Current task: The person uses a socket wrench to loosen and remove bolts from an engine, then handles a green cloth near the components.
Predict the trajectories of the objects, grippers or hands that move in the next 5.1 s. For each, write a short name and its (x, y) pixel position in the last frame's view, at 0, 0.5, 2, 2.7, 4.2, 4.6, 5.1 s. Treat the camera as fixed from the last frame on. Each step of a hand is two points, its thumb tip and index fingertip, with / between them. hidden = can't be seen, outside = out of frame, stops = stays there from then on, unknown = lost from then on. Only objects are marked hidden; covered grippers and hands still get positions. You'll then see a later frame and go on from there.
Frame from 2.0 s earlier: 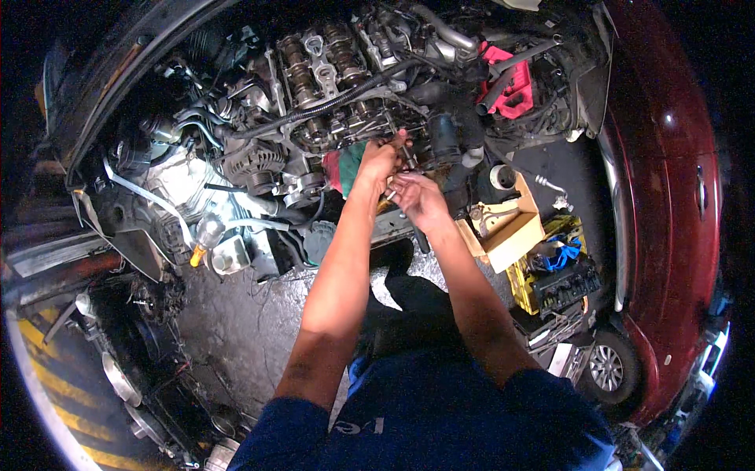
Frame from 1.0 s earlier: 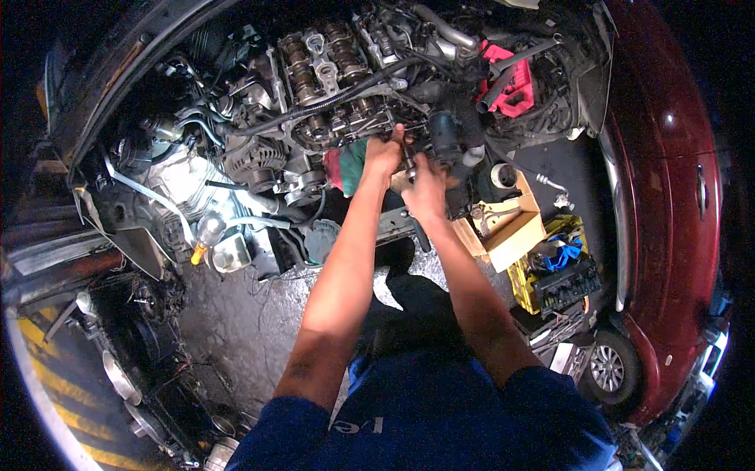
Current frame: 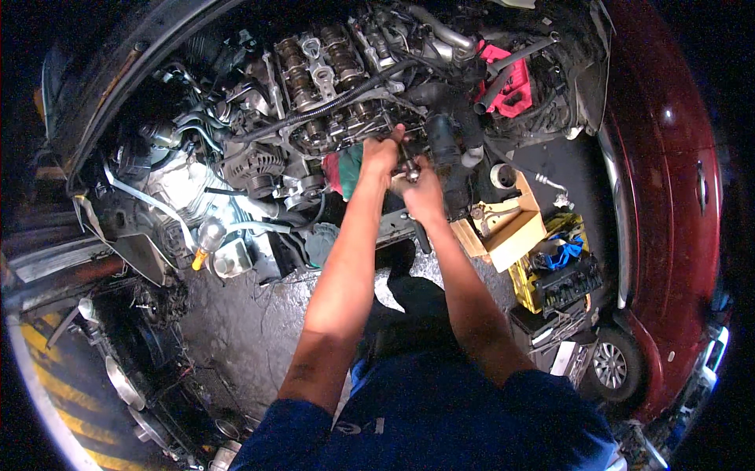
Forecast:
socket wrench with yellow handle and extension: (413, 174) (415, 171) (405, 176) (412, 176) (456, 229) stops
left hand: (405, 124)/(403, 133) (404, 126)/(404, 136) (405, 128)/(405, 140) (396, 127)/(404, 141) (378, 112)/(392, 116) (382, 111)/(395, 118) (385, 113)/(402, 120)
right hand: (404, 178)/(406, 168) (405, 182)/(400, 174) (401, 175)/(407, 173) (401, 157)/(395, 162) (445, 226)/(451, 230) stops

